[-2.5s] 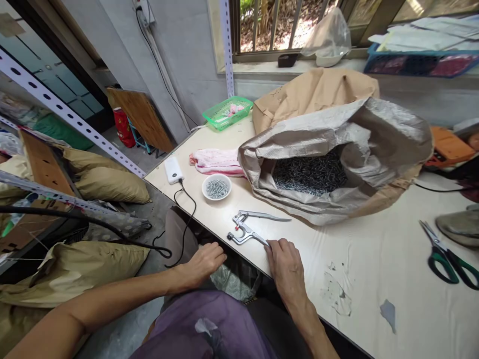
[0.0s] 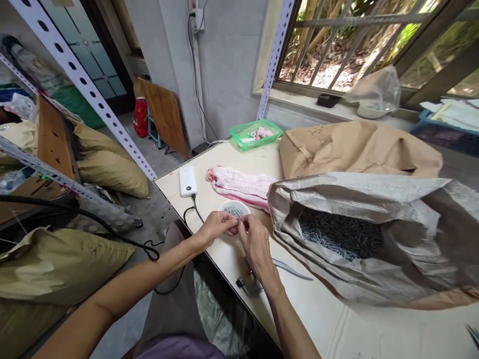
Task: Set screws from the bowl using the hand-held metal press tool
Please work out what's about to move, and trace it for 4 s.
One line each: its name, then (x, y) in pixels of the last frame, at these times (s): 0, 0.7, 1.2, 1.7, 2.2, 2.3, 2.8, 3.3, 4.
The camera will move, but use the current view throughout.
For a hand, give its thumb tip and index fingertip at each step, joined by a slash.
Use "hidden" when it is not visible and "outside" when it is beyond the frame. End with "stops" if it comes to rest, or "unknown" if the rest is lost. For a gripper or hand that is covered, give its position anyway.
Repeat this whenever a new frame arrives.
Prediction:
small metal screw: (238, 220) (241, 208) (242, 215) (241, 217) (243, 218) (241, 216) (243, 263) (243, 272) (241, 272)
left hand: (241, 221)/(239, 224) (242, 210)/(242, 212) (245, 215)/(244, 216) (244, 218)/(239, 217) (244, 216)/(241, 218) (243, 215)/(240, 215) (244, 269)/(242, 266) (244, 276)/(237, 274) (242, 280)/(236, 280)
right hand: (240, 221)/(238, 223) (243, 209)/(239, 211) (239, 216)/(241, 222) (244, 216)/(241, 216) (247, 213)/(244, 222) (246, 213)/(242, 219) (271, 295)/(273, 276) (275, 300)/(270, 286) (277, 301)/(268, 297)

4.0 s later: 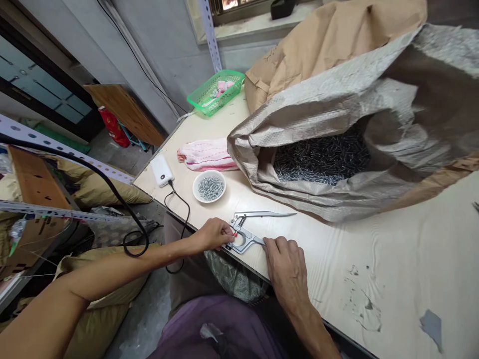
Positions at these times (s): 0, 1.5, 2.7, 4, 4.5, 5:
silver metal hand press tool: (249, 232) (251, 234) (272, 233) (249, 233) stops
left hand: (235, 239)/(230, 241) (240, 248)/(229, 244) (267, 252)/(271, 224) (233, 222)/(230, 219) (231, 239)/(221, 241) (230, 238)/(220, 245)
right hand: (271, 247)/(265, 246) (269, 247)/(279, 213) (279, 249)/(279, 223) (274, 253)/(277, 225) (263, 248)/(262, 251) (261, 250)/(259, 251)

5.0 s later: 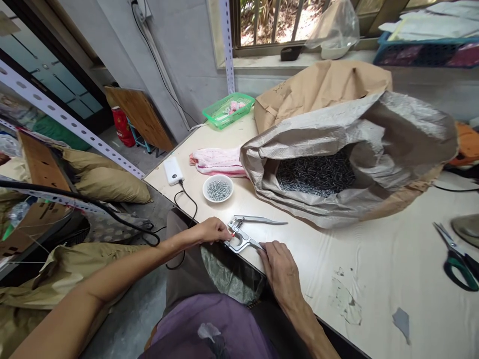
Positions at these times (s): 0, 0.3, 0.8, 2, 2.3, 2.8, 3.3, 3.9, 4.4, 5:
left hand: (233, 237)/(223, 243) (223, 237)/(220, 241) (216, 255)/(217, 261) (227, 187)/(229, 187) (226, 185)/(229, 185) (237, 235)/(232, 236) (232, 238)/(229, 238) stops
right hand: (261, 249)/(259, 250) (261, 251)/(258, 250) (263, 254)/(262, 247) (264, 254)/(263, 247) (264, 253)/(263, 247) (263, 249)/(262, 254) (266, 253)/(261, 248) (265, 249)/(262, 253) (263, 249)/(262, 252) (263, 247)/(268, 222)

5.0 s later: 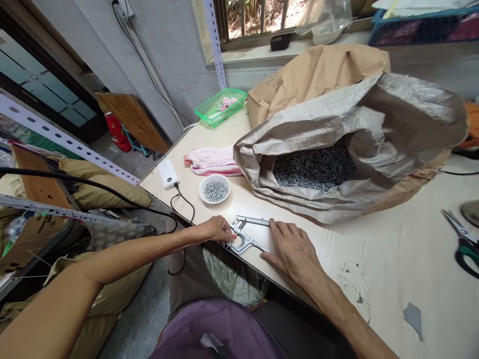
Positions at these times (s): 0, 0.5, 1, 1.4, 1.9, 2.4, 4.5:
silver metal hand press tool: (249, 235) (264, 243) (264, 241) (249, 236) (251, 235) (251, 233) hidden
left hand: (233, 241)/(228, 242) (257, 254)/(266, 230) (263, 246)/(257, 239) (233, 222)/(231, 219) (232, 239)/(229, 241) (235, 239)/(229, 241) (214, 188)/(219, 188)
right hand: (264, 247)/(268, 221) (266, 253)/(269, 231) (272, 243)/(274, 248) (278, 255)/(287, 227) (267, 250)/(264, 246) (273, 247)/(269, 245) unknown

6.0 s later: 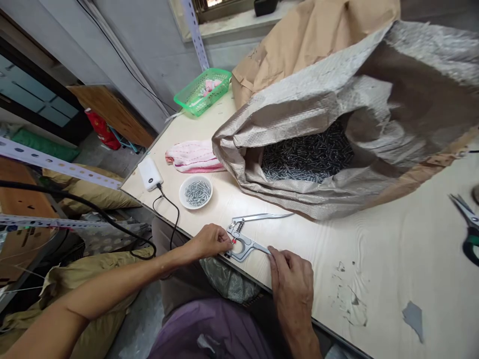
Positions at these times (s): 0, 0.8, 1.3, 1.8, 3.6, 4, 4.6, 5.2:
silver metal hand press tool: (249, 238) (250, 240) (251, 242) (268, 242) (249, 234) hidden hidden (247, 235)
left hand: (231, 246)/(227, 250) (231, 249)/(226, 252) (232, 248)/(226, 249) (264, 255)/(265, 234) (219, 257)/(221, 259) (192, 187)/(195, 188) (196, 182)/(201, 186) (231, 237)/(230, 238)
right hand: (272, 258)/(269, 245) (264, 250)/(269, 215) (272, 252)/(273, 233) (280, 255)/(281, 239) (273, 257)/(270, 245) unknown

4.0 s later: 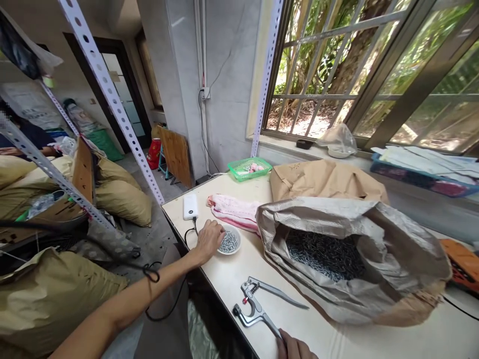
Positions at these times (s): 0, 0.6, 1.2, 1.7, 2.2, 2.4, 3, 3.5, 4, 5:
silver metal hand press tool: hidden hidden (256, 306) (256, 308) (255, 309) (254, 309) (255, 310) (256, 311) (266, 320) (254, 307)
left hand: (223, 234)/(223, 236) (226, 231)/(227, 237) (242, 300)/(238, 302) (236, 303)/(232, 306) (231, 307)/(227, 309) (233, 308)/(227, 310) (236, 309)/(230, 311) (244, 310)/(244, 298) (271, 337)/(264, 324) (237, 304)/(230, 303)

